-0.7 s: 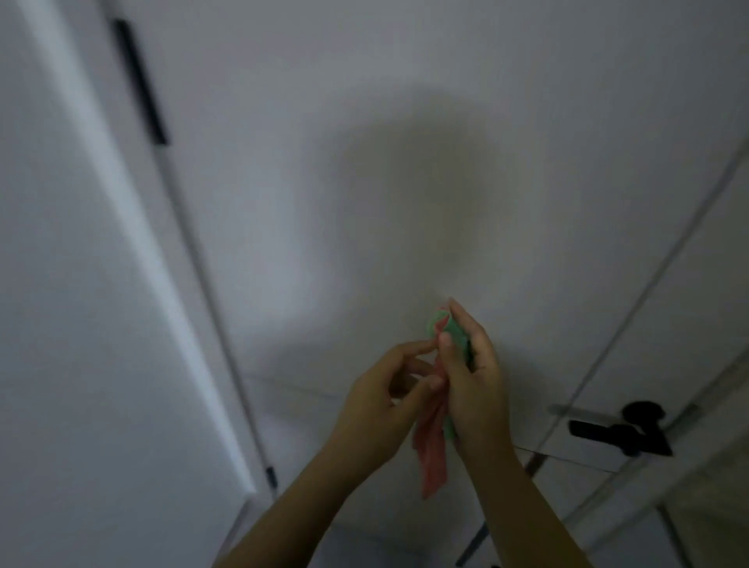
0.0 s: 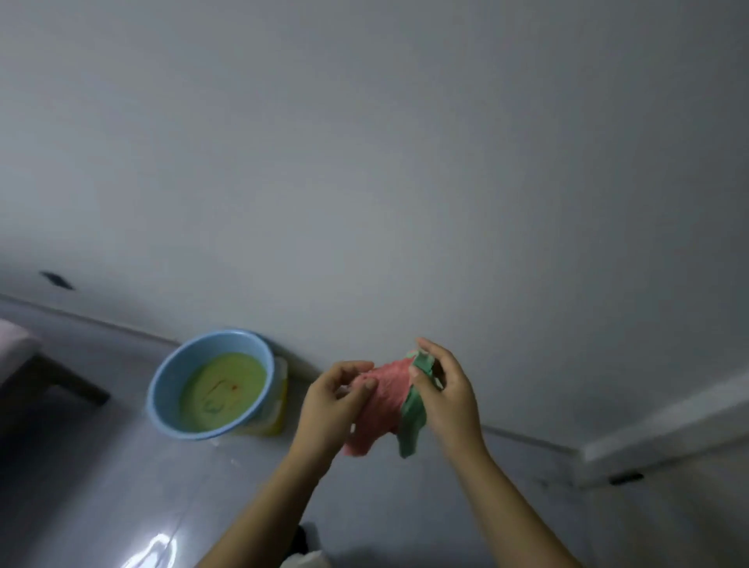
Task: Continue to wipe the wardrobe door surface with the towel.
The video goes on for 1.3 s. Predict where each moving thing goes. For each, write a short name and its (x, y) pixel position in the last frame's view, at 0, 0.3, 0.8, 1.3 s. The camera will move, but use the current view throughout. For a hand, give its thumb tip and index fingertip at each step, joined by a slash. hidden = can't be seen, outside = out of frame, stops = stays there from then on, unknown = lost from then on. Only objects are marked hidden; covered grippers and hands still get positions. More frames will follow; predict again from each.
pink and green towel: (391, 401) (206, 382) (166, 349) (207, 370)
left hand: (371, 383)/(374, 372) (189, 367)/(195, 362) (149, 348)/(154, 345) (194, 375)/(195, 371)
right hand: (409, 367)/(413, 341) (230, 357)/(226, 347) (180, 340)/(180, 336) (214, 367)/(217, 366)

